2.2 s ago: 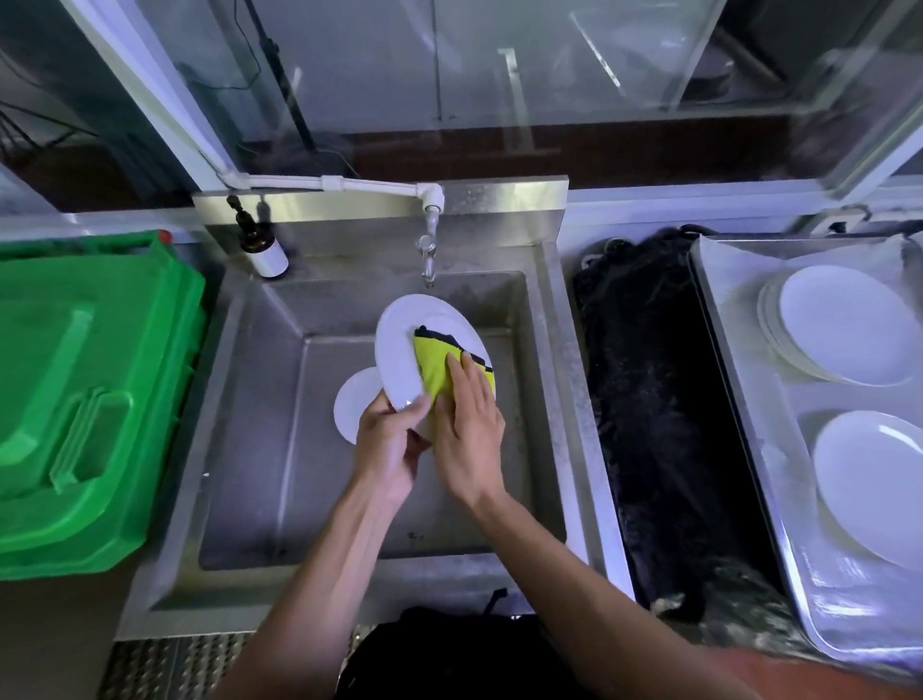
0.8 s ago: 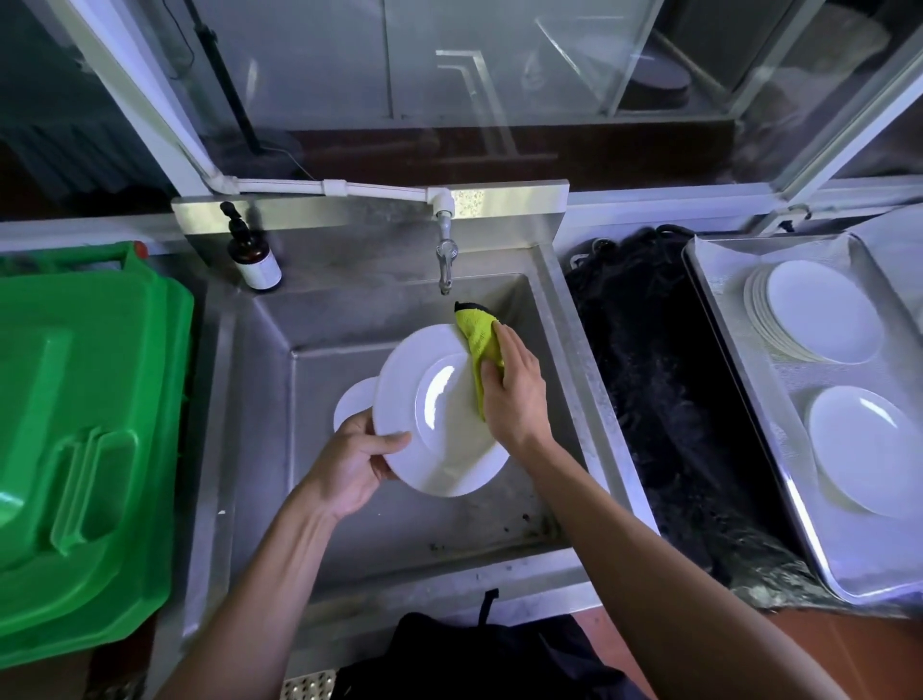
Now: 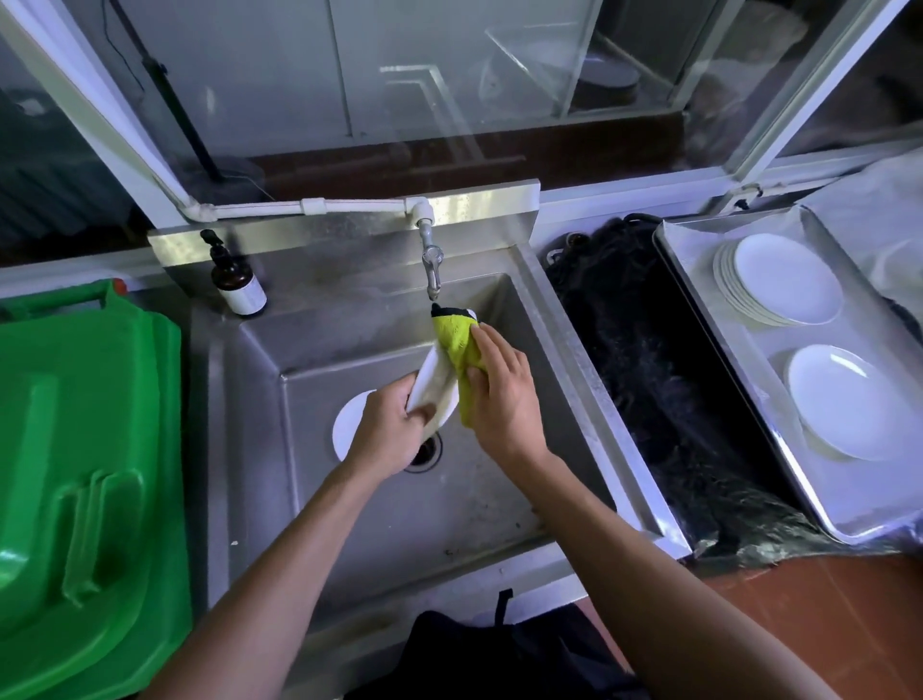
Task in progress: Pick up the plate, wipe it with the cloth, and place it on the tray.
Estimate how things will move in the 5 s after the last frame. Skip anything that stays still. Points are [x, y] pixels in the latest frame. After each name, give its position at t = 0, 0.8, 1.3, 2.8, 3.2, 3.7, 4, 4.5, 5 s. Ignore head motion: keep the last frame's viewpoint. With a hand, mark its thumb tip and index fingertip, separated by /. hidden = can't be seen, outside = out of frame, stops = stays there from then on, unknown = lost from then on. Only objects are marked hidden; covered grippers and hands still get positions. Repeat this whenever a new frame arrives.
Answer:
white plate: [436, 387] [641, 331] [797, 365] [825, 399] stops
yellow cloth with black trim: [457, 354] [763, 382] outside outside outside [800, 412] [656, 404] [468, 414] [397, 426]
left hand: [430, 407]/[444, 396] [627, 358]/[678, 347] [795, 385]/[847, 381] [805, 439]/[859, 425] [833, 440]/[823, 442] [720, 434]/[716, 415] [590, 446]/[589, 423] [406, 461]/[408, 442] [345, 476]/[347, 454]
right hand: [479, 368]/[476, 330] [782, 411]/[791, 365] outside outside outside [815, 430]/[808, 398] [676, 421]/[664, 387] [484, 419]/[468, 392] [410, 426]/[395, 409]

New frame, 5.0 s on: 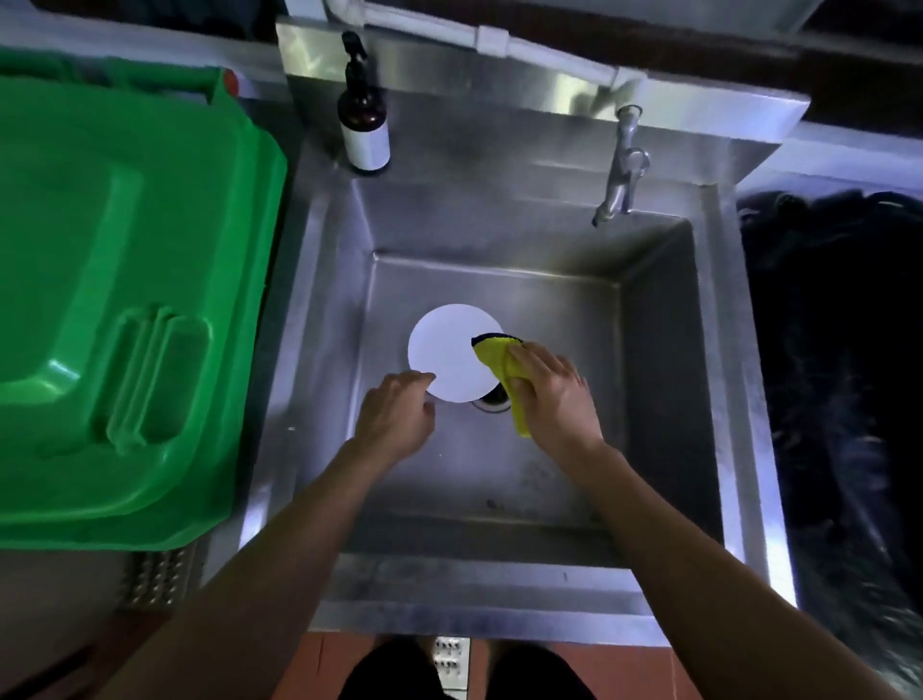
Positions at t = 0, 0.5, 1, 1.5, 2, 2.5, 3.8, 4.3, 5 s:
white plate: [456, 352] [456, 352] [459, 355] [468, 360] [496, 370] [542, 389] [539, 379] [531, 344] [544, 309]
yellow cloth with black trim: [503, 371] [492, 359] [492, 355] [515, 364] [544, 372] [578, 337] [506, 255] [593, 307] [534, 354]
left hand: [423, 401]/[430, 375] [420, 376]/[412, 355] [426, 369]/[421, 365] [443, 382]/[440, 361] [466, 397]/[471, 370] [497, 426]/[506, 383] [469, 426]/[493, 371] [486, 415]/[490, 358] [504, 392]/[512, 331]
right hand: [519, 378]/[506, 350] [506, 367]/[492, 347] [510, 364]/[497, 353] [529, 369]/[516, 350] [563, 387]/[554, 352] [575, 357]/[568, 311] [520, 297]/[505, 228] [582, 329]/[597, 269] [528, 394]/[550, 328]

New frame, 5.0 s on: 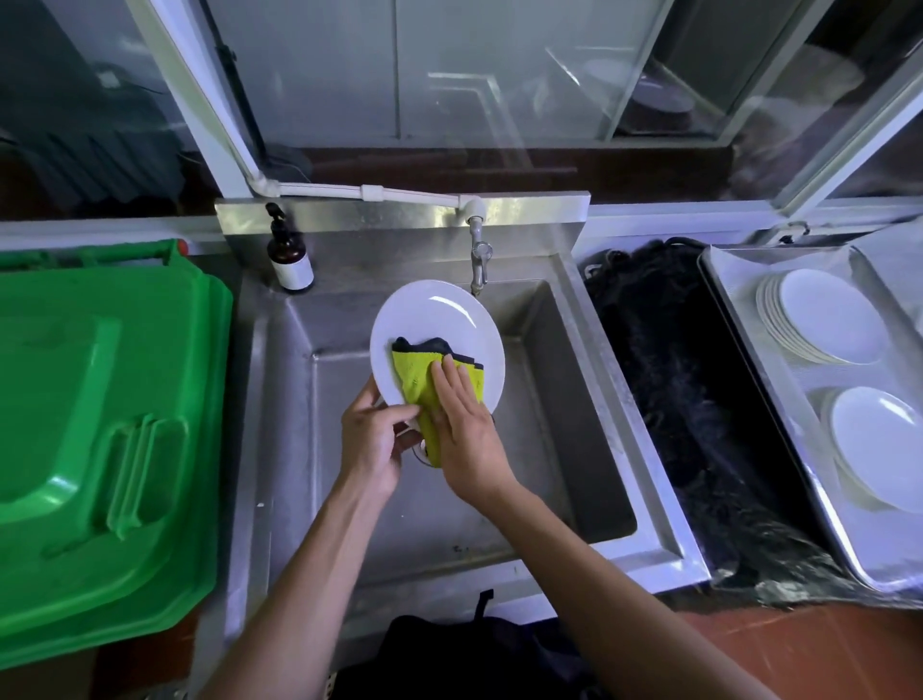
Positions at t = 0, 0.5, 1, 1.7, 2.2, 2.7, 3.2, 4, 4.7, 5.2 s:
white plate: [437, 354] [429, 369] [442, 403] [435, 390] [436, 385] [445, 372] [451, 370] [436, 366] [426, 353] [440, 371]
yellow cloth with black trim: [433, 382] [479, 374] [483, 356] [477, 342] [483, 355] [505, 362] [503, 383] [460, 368] [460, 374] [495, 339]
left hand: [418, 413]/[415, 370] [403, 431]/[405, 393] [397, 446]/[411, 414] [380, 404]/[408, 375] [379, 391]/[422, 371] [383, 386]/[416, 408] [415, 374]/[420, 368] [422, 384]/[419, 359] [417, 376]/[420, 355] [415, 399]/[422, 370]
right hand: [435, 411]/[440, 363] [481, 388]/[491, 348] [489, 367]/[499, 322] [476, 353]/[487, 301] [492, 365]/[490, 329] [515, 372]/[514, 340] [517, 399]/[506, 356] [475, 390]/[472, 358] [461, 401]/[471, 364] [512, 355]/[505, 323]

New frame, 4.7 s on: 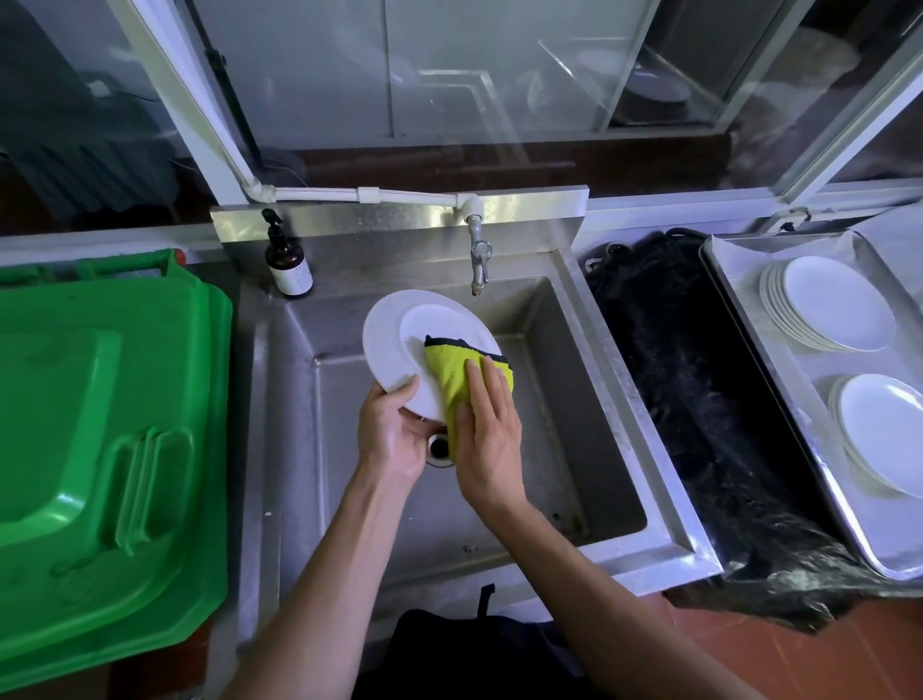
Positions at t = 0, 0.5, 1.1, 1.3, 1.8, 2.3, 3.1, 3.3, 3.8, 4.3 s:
white plate: [430, 357] [444, 374] [468, 422] [475, 428] [456, 395] [453, 392] [469, 418] [466, 423] [460, 382] [526, 348]
yellow cloth with black trim: [464, 377] [498, 340] [460, 330] [429, 348] [425, 365] [481, 376] [436, 346] [441, 336] [510, 351] [562, 391]
left hand: [421, 381]/[423, 358] [420, 404]/[426, 374] [436, 438]/[449, 413] [448, 439]/[458, 415] [429, 421]/[437, 391] [427, 415]/[435, 387] [433, 429]/[447, 406] [433, 439]/[445, 412] [437, 409]/[440, 379] [510, 374]/[509, 344]
right hand: [467, 404]/[475, 366] [516, 355]/[508, 323] [488, 345]/[475, 309] [455, 374]/[437, 336] [443, 395]/[431, 354] [492, 407]/[491, 362] [454, 373]/[439, 332] [466, 356]/[459, 319] [519, 358]/[523, 328] [570, 402]/[585, 372]

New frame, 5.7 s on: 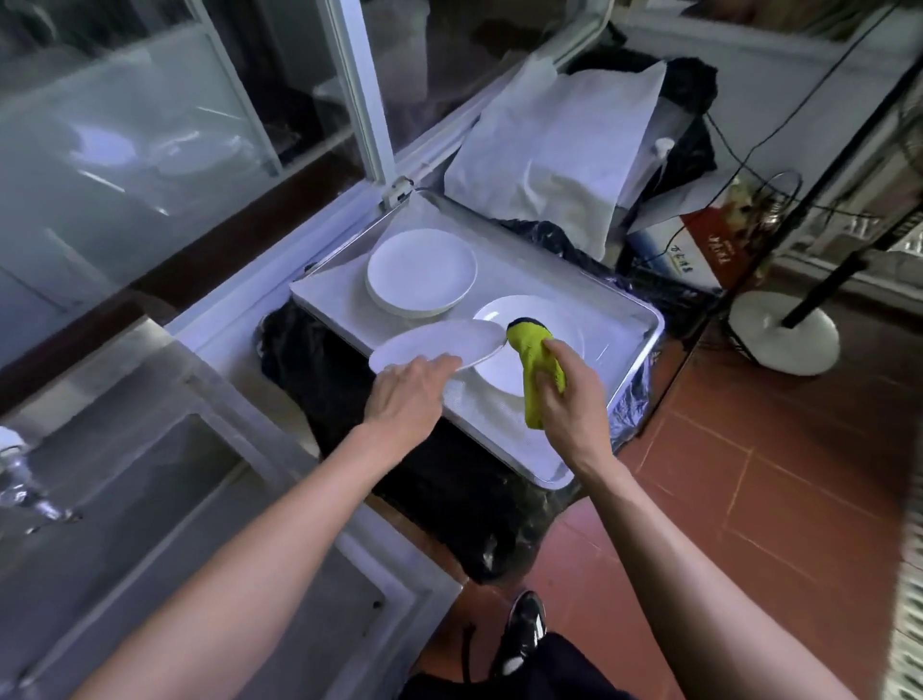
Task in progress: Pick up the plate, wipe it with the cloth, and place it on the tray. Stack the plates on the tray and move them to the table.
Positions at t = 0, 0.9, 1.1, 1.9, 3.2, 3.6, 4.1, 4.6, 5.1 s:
white plate: [437, 346] [525, 342] stops
yellow cloth with black trim: [534, 364] [593, 362] [588, 366] [563, 376] [377, 538] [374, 557] [384, 547] stops
left hand: [413, 383]/[455, 351] [509, 395]/[546, 358] [509, 404]/[546, 359] [504, 410]/[513, 402] [285, 648]/[292, 605] [299, 627]/[305, 583] [392, 516]/[393, 478] [504, 387]/[494, 364] [492, 355]/[488, 336]
right hand: [542, 370]/[537, 352] [605, 369]/[605, 344] [600, 372]/[601, 348] [573, 382]/[572, 355] [379, 567]/[377, 540] [371, 565]/[379, 527] [490, 489]/[488, 459] [595, 379]/[588, 355] [582, 338]/[577, 318]

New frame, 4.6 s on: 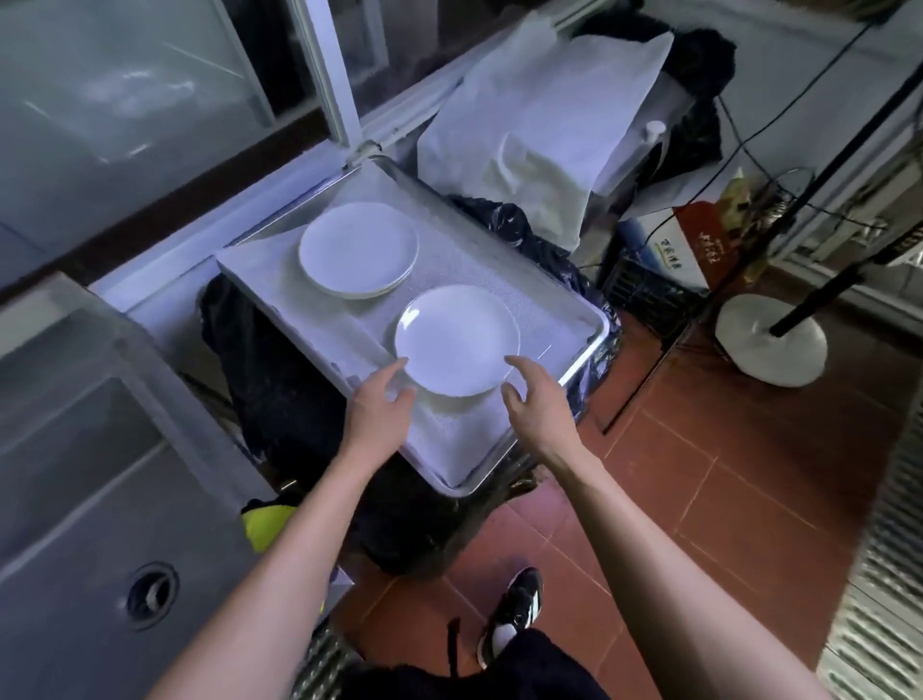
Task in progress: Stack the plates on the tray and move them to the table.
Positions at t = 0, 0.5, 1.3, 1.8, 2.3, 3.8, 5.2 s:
white plate: [457, 341] [457, 341] [455, 343] [467, 334] [519, 337] outside hidden
left hand: [409, 386]/[405, 360] [410, 349]/[412, 327] [415, 336]/[399, 317] [423, 328]/[413, 298] [476, 309]/[467, 281] outside unknown
right hand: [508, 386]/[508, 359] [510, 338]/[510, 315] [488, 324]/[501, 303] [501, 306]/[519, 285] [566, 318]/[574, 290] unknown

